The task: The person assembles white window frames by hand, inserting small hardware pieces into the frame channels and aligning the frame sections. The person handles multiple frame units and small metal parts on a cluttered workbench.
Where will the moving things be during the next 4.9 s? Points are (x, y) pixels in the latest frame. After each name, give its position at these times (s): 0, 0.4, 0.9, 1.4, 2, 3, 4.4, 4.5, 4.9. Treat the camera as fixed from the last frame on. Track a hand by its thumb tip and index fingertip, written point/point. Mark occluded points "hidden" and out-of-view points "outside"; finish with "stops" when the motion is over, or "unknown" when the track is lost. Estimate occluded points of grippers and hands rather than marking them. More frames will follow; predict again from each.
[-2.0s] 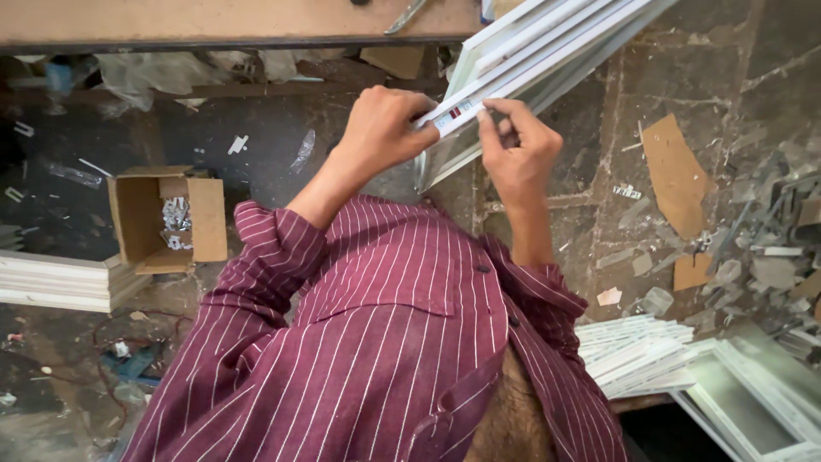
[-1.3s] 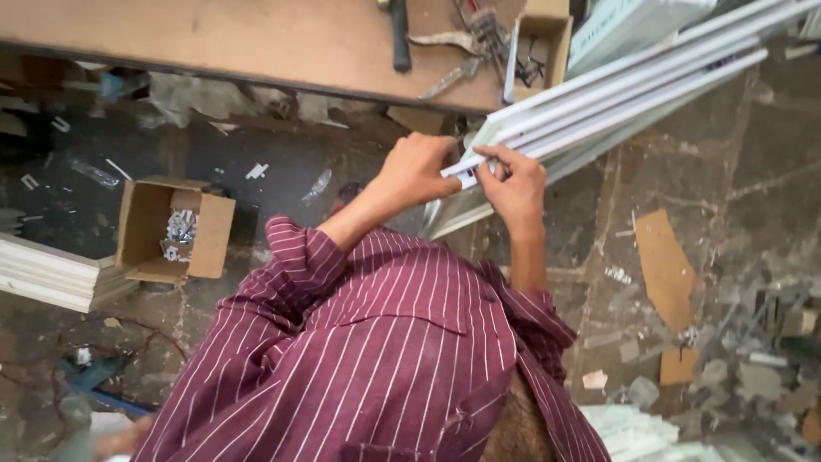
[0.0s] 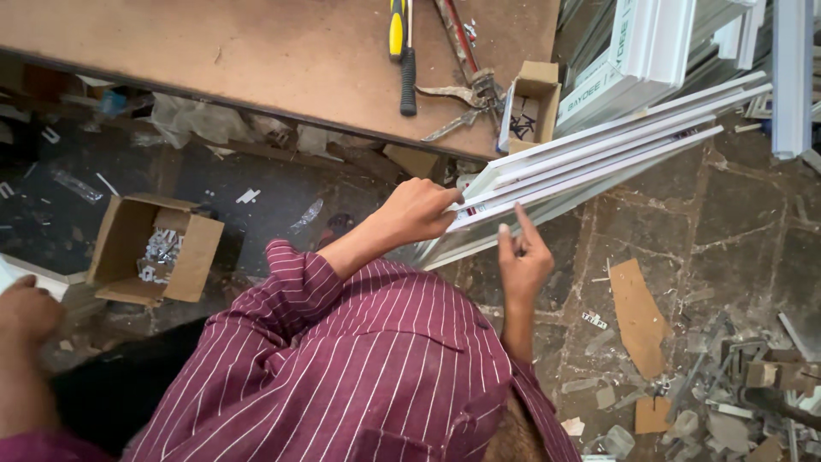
white glazed window frame: (564, 193) (564, 191) (564, 191) (540, 208) (528, 212) (545, 211) (526, 212) stops
right hand: (504, 225)/(524, 204) (511, 245)/(527, 228) (504, 255)/(520, 238) (509, 257)/(526, 240) (503, 237)/(518, 216) (488, 222)/(501, 200) (500, 236)/(513, 218) (502, 240)/(515, 222) (502, 249)/(514, 232)

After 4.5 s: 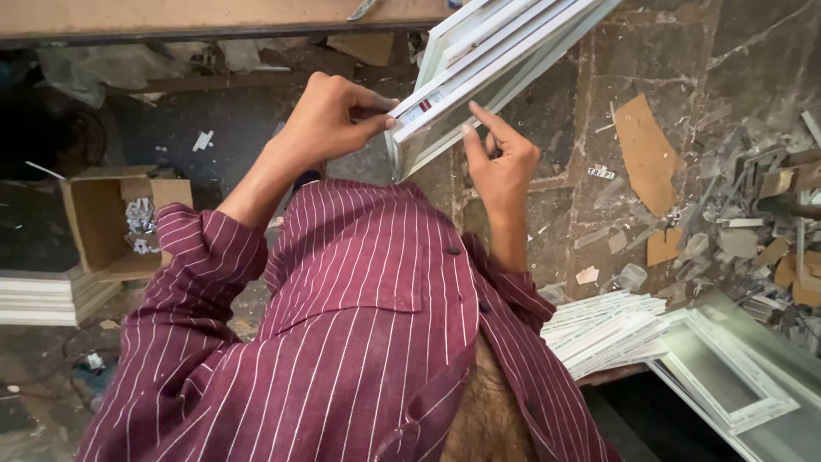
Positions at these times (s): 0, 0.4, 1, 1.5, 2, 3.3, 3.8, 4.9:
white glazed window frame: (490, 82) (489, 83) (497, 79) (493, 80) (504, 79) (496, 94) (490, 102) (500, 98)
left hand: (388, 122)/(391, 102) (393, 122)/(394, 105) (400, 118)/(385, 103) (400, 116)/(400, 98) (397, 110)/(388, 97) (371, 112)/(406, 115) (372, 107)/(400, 112) (434, 81)/(412, 80)
right hand: (468, 127)/(478, 101) (471, 137)/(481, 112) (473, 143)/(485, 118) (472, 144)/(482, 120) (477, 148)/(487, 126) (494, 170)/(509, 151) (495, 185)/(508, 167) (478, 191)/(489, 174)

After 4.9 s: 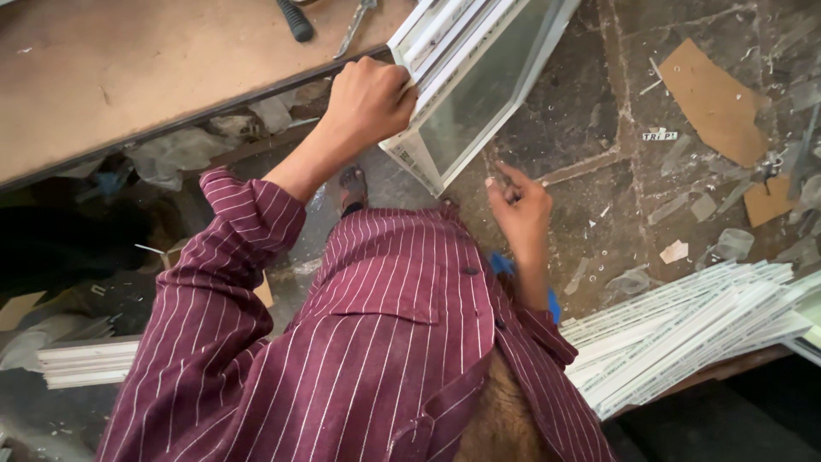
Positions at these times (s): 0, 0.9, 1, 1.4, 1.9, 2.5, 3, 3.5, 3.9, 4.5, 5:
white glazed window frame: (482, 87) (479, 76) (474, 75) (464, 74) (461, 76) (465, 75) (471, 68) (480, 64) (483, 63) (508, 20) (517, 14)
small dark screw: hidden hidden hidden hidden (452, 137) (427, 152) hidden hidden hidden hidden hidden
left hand: (414, 90)/(394, 95) (392, 119)/(397, 95) (389, 117)/(396, 92) (366, 133)/(376, 115) (396, 161)/(401, 128) (409, 159)/(407, 142) (407, 153)/(404, 139) (383, 107)/(381, 102) (398, 121)/(392, 116) (396, 129)/(394, 124) (405, 127)/(401, 118)
right hand: (492, 184)/(500, 164) (493, 178)/(501, 160) (492, 179)/(499, 160) (478, 168)/(481, 129) (449, 141)/(440, 114) (432, 163)/(433, 109) (425, 162)/(418, 121) (488, 146)/(499, 110) (506, 153)/(517, 120) (434, 118)/(433, 93) (425, 122)/(408, 106)

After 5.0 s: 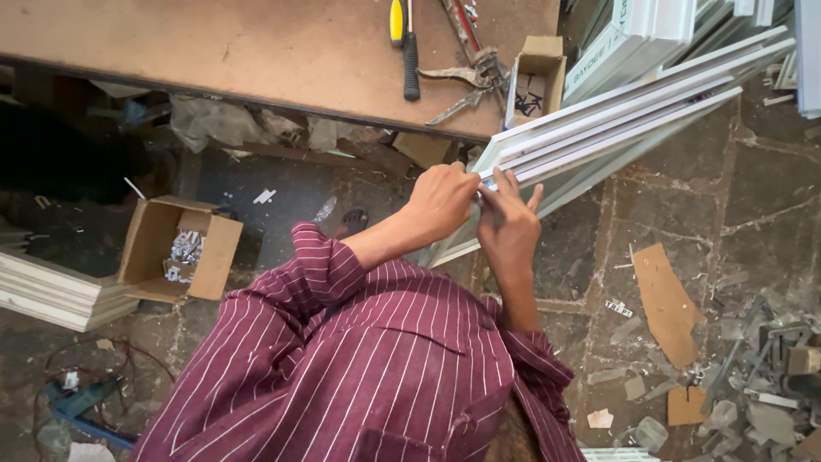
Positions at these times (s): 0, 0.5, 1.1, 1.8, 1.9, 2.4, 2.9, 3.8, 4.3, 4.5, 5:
left hand: (465, 200)/(465, 192) (464, 200)/(463, 195) (467, 195)/(471, 174) (467, 199)/(468, 190) (470, 198)/(468, 192) (469, 201)/(469, 196) (467, 204)/(469, 196) (455, 203)/(476, 178) (453, 204)/(461, 189) (453, 206)/(462, 188) (474, 205)/(468, 180)
right hand: (484, 204)/(478, 186) (478, 205)/(477, 189) (476, 208)/(478, 188) (481, 206)/(480, 190) (480, 207)/(480, 190) (480, 205)/(479, 191) (480, 206)/(482, 183) (480, 201)/(486, 163) (480, 203)/(481, 180) (483, 200)/(484, 173) (479, 198)/(487, 165)

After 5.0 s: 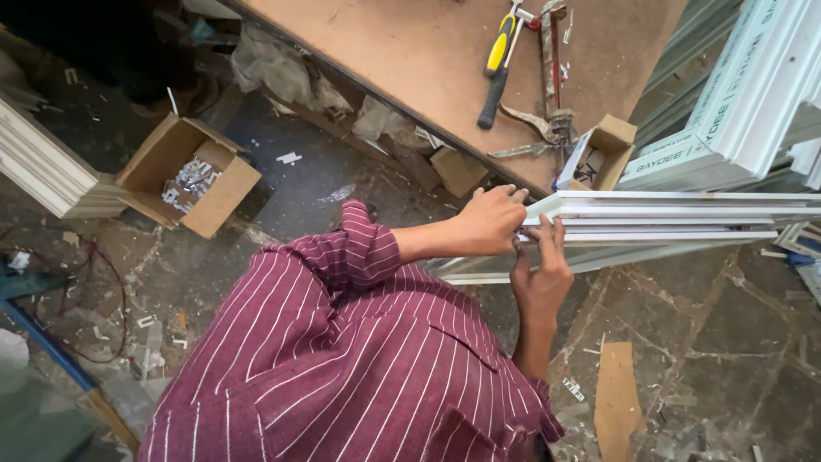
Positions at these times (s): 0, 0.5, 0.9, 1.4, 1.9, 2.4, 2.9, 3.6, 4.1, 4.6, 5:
left hand: (511, 245)/(513, 220) (506, 235)/(505, 226) (502, 242)/(499, 229) (493, 236)/(505, 227) (497, 232)/(501, 229) (506, 237)/(513, 231) (506, 233)/(501, 225) (505, 241)/(509, 229) (503, 243)/(525, 233) (504, 244)/(516, 233) (505, 245)/(518, 233)
right hand: (523, 240)/(543, 213) (522, 239)/(533, 223) (524, 243)/(543, 213) (522, 243)/(542, 214) (522, 245)/(542, 215) (523, 247)/(542, 215) (523, 247)/(541, 216) (521, 247)/(541, 219) (520, 248)/(543, 218) (519, 249)/(545, 215) (522, 246)/(527, 230)

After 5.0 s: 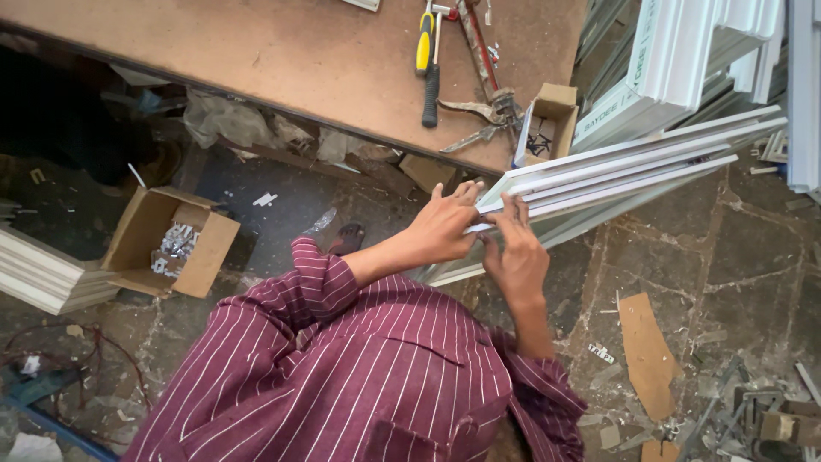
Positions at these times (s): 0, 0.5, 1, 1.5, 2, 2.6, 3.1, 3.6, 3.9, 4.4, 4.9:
white glazed window frame: (590, 209) (585, 209) (585, 210) (585, 207) (583, 210) (569, 219) (562, 222) (593, 208) stops
left hand: (471, 236)/(482, 221) (472, 240)/(458, 218) (468, 238)/(464, 222) (469, 239)/(464, 222) (469, 239)/(467, 221) (466, 237)/(463, 222) (465, 237)/(464, 222) (471, 229)/(473, 207) (472, 228)/(466, 219) (468, 238)/(471, 225) (464, 239)/(476, 223)
right hand: (488, 233)/(488, 216) (488, 235)/(488, 217) (483, 242)/(481, 219) (479, 240)/(482, 222) (476, 242)/(497, 200) (480, 240)/(485, 216) (480, 234)/(493, 202) (481, 236)/(487, 216) (493, 230)/(493, 223) (479, 235)/(484, 217) (478, 235)/(491, 223)

